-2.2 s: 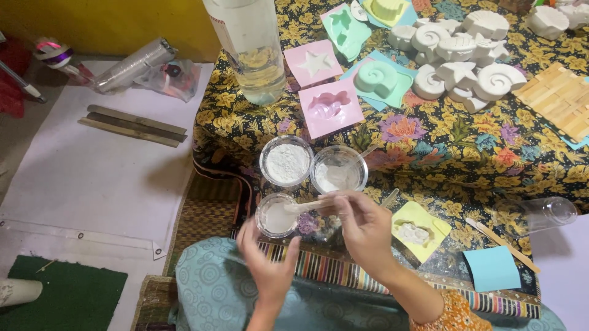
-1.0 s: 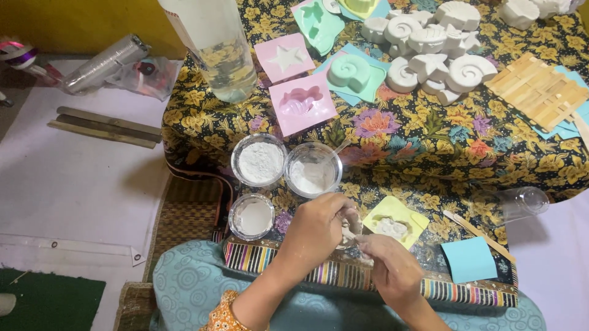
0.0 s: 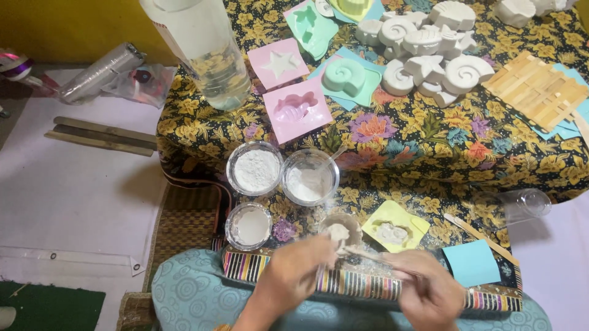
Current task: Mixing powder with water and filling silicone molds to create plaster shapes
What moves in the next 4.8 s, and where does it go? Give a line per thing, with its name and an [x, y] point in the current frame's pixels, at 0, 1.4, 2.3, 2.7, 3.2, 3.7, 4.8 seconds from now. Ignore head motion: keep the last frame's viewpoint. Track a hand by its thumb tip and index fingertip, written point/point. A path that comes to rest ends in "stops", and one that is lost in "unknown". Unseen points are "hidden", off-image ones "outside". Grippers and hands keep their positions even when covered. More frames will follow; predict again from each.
wooden stirring stick: [370, 257] [348, 244] [347, 249] [351, 234] [352, 233] [355, 242] [364, 253]
plaster-coated clear plastic spoon: [335, 241] [328, 260] [323, 256] [321, 254] [307, 253] [318, 253] [323, 247]
left hand: [329, 260]/[334, 257] [336, 289]/[330, 290] [328, 287]/[328, 282] [325, 279]/[326, 278] [302, 262]/[310, 249] [322, 256]/[319, 251] [324, 264]/[329, 255]
right hand: [396, 273]/[393, 259] [357, 251]/[357, 246] [352, 256]/[352, 249] [357, 241]/[356, 233] [365, 238]/[363, 232] [358, 277]/[356, 269] [377, 277]/[390, 273]

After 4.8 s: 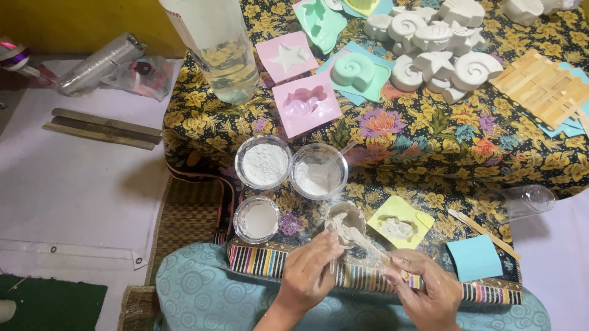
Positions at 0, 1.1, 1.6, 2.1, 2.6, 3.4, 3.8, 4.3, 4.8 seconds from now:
plaster-coated mixing cup: [345, 223] [345, 223] [345, 223] [348, 231] [346, 232] [351, 229] [352, 234] [351, 243] [365, 247]
wooden stirring stick: [371, 248] [270, 211] stops
plaster-coated clear plastic spoon: [334, 241] [331, 244] [360, 232] [358, 239] [369, 243] [368, 237] [374, 239] [375, 250] [389, 251]
left hand: [334, 257]/[340, 249] [335, 247]/[335, 251] [358, 262]/[317, 225] [353, 249]/[335, 213] [354, 247]/[336, 208] [355, 258]/[336, 206] [351, 258]/[344, 209] [358, 263]/[337, 201] [345, 244]/[348, 223]
right hand: [386, 271]/[400, 267] [338, 250]/[302, 228] [371, 247]/[368, 238] [366, 254]/[355, 243] [376, 250]/[370, 239] [380, 244]/[368, 238] [377, 245]/[367, 237] [380, 258]/[373, 255] [395, 253]/[389, 248]

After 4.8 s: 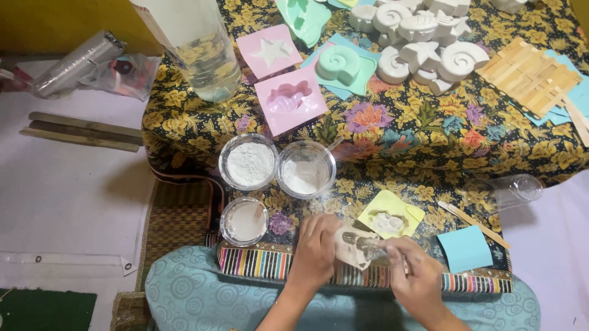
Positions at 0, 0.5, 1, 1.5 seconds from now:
plaster-coated mixing cup: [355, 247] [355, 246] [343, 250] [348, 254]
plaster-coated clear plastic spoon: [382, 248] [372, 262] [362, 262] [373, 257]
left hand: [337, 242]/[340, 221] [352, 247]/[336, 213] stops
right hand: [388, 250]/[381, 245] [381, 273]/[374, 265] [368, 265]/[359, 264] [380, 257]/[369, 254]

